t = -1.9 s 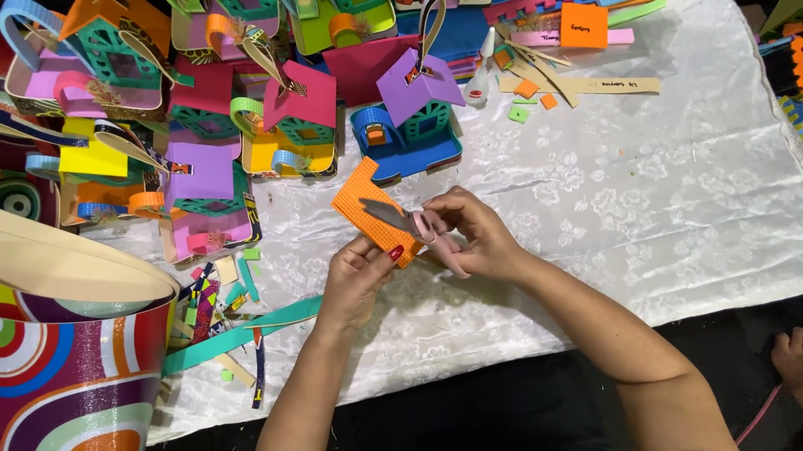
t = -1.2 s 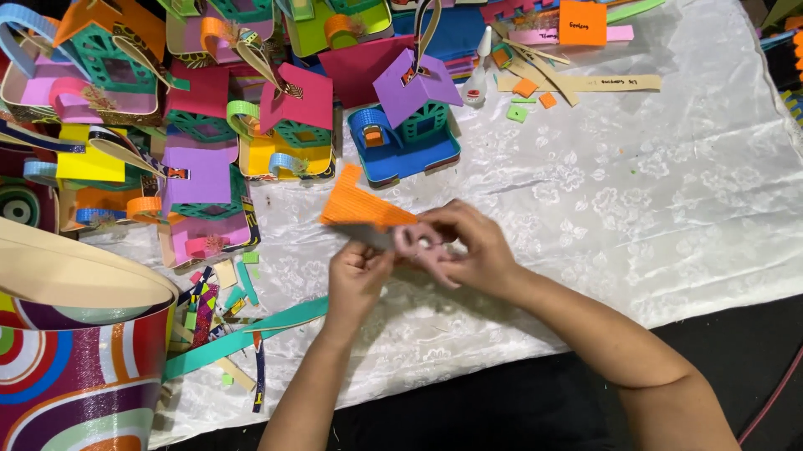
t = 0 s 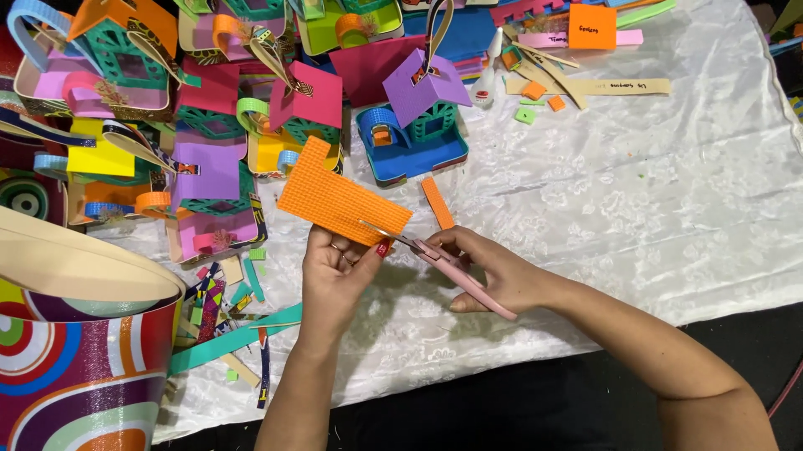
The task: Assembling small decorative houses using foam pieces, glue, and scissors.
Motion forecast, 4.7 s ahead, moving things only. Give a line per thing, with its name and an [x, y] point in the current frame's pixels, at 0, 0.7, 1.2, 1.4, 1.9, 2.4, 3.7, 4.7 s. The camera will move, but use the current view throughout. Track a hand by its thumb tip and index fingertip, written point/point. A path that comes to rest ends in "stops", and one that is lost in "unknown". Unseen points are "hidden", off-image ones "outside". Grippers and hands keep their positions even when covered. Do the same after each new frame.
L-shaped orange textured foam sheet: [339, 200] [351, 199] [352, 197] [352, 197] [353, 195] [359, 201] [369, 214] [378, 221]
left hand: [381, 249]/[354, 221] [386, 253]/[361, 223] [385, 249]/[361, 220] [386, 250]/[362, 222] [367, 228]/[365, 226] [370, 234]/[366, 242] [358, 227]/[367, 243] [335, 224]/[357, 240]
right hand: [447, 311]/[427, 249] [449, 313]/[431, 255] [443, 305]/[432, 257] [443, 305]/[434, 259] [443, 302]/[435, 258] [446, 307]/[440, 265] stops

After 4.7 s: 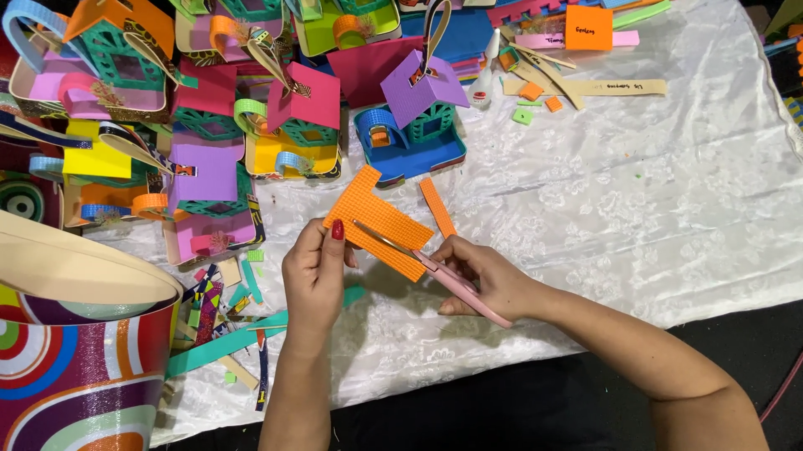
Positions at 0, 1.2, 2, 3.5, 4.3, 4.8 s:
pink-handled scissors: [434, 268] [436, 261] [500, 205] [503, 193] [516, 196] [558, 162]
L-shaped orange textured foam sheet: [376, 223] [537, 66] stops
orange textured foam strip: hidden [407, 263] [356, 222] [374, 216] [362, 151] [355, 145]
orange labeled template strip: [439, 208] [439, 208] [439, 208] [438, 200] [583, 69] [583, 69]
foam house with purple roof and blue base: [418, 121] [418, 121] [418, 121] [418, 121] [418, 121] [426, 107]
left hand: [333, 226]/[355, 242] [377, 235]/[389, 256] [344, 215]/[337, 216] [370, 207]/[362, 207] [389, 167]/[339, 144] [381, 151]/[354, 139]
right hand: [437, 313]/[433, 268] [441, 306]/[441, 264] [534, 220]/[524, 197] [469, 223]/[456, 205] [517, 203]/[515, 185] [458, 134]/[466, 120]

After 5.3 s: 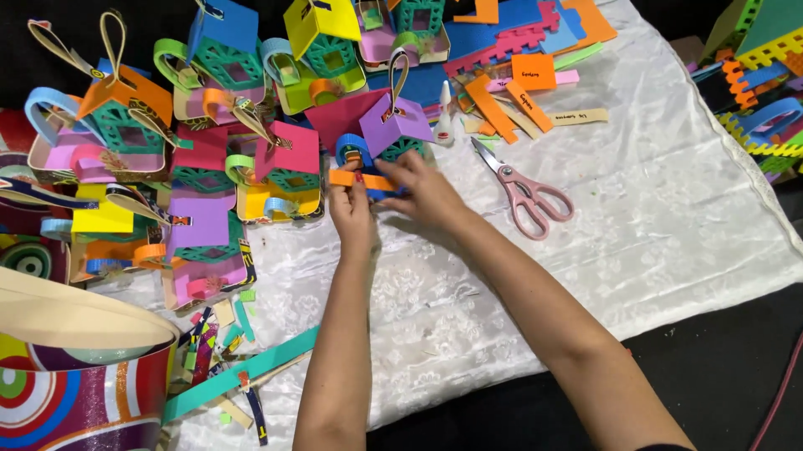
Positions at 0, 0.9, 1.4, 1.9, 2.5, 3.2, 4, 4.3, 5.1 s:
orange textured foam strip: [361, 180] [378, 171] [382, 182] [385, 183] [390, 182] [384, 181] [372, 171] [378, 179] [322, 178]
white pointed glue cap: [445, 94] [445, 94] [445, 94] [445, 94] [445, 94] [445, 94] [447, 75] hidden hidden
left hand: [356, 179]/[358, 165] [365, 185]/[365, 179] [374, 200]/[371, 195] [373, 195]/[377, 178] [377, 204]/[377, 175] [378, 189]/[376, 171] [363, 194]/[361, 175] [377, 213]/[367, 183] [333, 197]/[313, 186]
right hand: [381, 205]/[373, 165] [396, 179]/[383, 162] [394, 186]/[383, 171] [395, 191]/[385, 174] [405, 197]/[393, 172] [393, 184]/[386, 173] [436, 78]/[436, 67] [444, 127]/[444, 118] [432, 138]/[464, 112]

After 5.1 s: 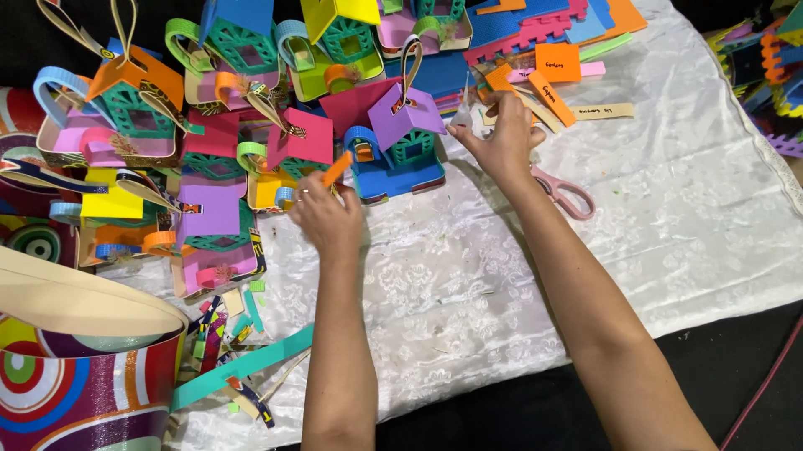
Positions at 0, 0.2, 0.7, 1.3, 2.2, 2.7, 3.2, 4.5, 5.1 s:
orange textured foam strip: [336, 169] [332, 171] [325, 174] [287, 186] [373, 180] [366, 180] [361, 166] [360, 185] [370, 186]
small white glue bottle: [462, 120] [463, 121] [456, 123] [456, 123] [456, 123] [456, 123] [456, 122] [424, 165] [442, 135]
left hand: [346, 188]/[326, 177] [348, 197]/[319, 181] [334, 189]/[314, 183] [298, 190]/[284, 189] [370, 194]/[358, 187] [366, 194]/[353, 190] [356, 186]/[352, 171] [348, 186]/[352, 161] [370, 186]/[369, 181]
right hand: [452, 130]/[488, 104] [457, 129]/[488, 121] [377, 205]/[376, 198] [337, 213]/[330, 209] [437, 186]/[431, 181] [428, 184]/[427, 185] [452, 127]/[491, 82] [422, 175]/[416, 154] [449, 138]/[443, 122]

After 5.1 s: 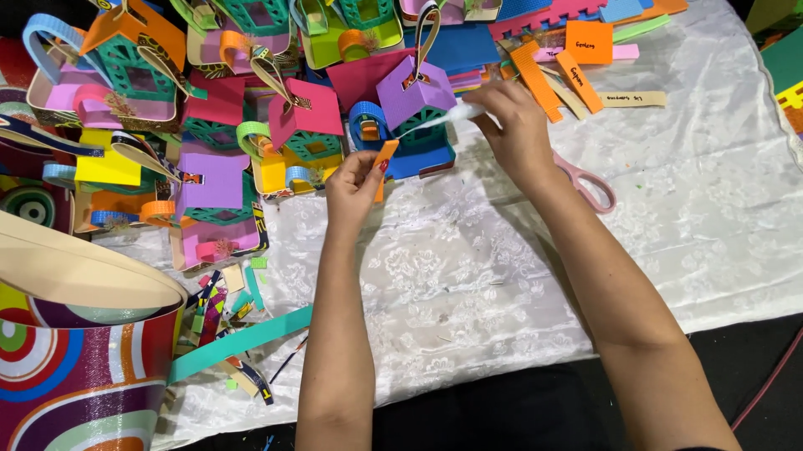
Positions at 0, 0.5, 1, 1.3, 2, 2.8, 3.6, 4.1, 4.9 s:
small white glue bottle: [464, 113] [464, 90] [454, 96] [452, 97] [450, 98] [486, 83] [466, 77] [456, 86] [444, 98]
right hand: [472, 116]/[468, 98] [466, 84]/[464, 73] [468, 79]/[459, 73] [466, 84]/[459, 75] [463, 85]/[451, 79] [492, 84]/[485, 67] [467, 75]/[472, 32] [454, 86]/[463, 38] [442, 98]/[446, 52]

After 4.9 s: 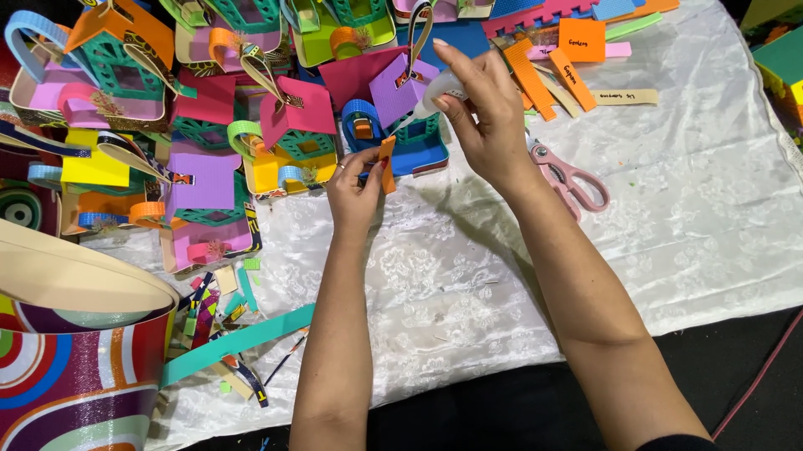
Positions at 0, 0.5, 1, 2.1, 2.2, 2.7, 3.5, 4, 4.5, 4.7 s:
right hand: [439, 95]/[442, 47] [434, 99]/[436, 51] [435, 98]/[437, 50] [430, 103]/[432, 57] [428, 105]/[430, 57] [429, 107]/[428, 62] [430, 102]/[432, 56] [434, 100]/[437, 53] [431, 105]/[433, 57] [429, 106]/[426, 61]

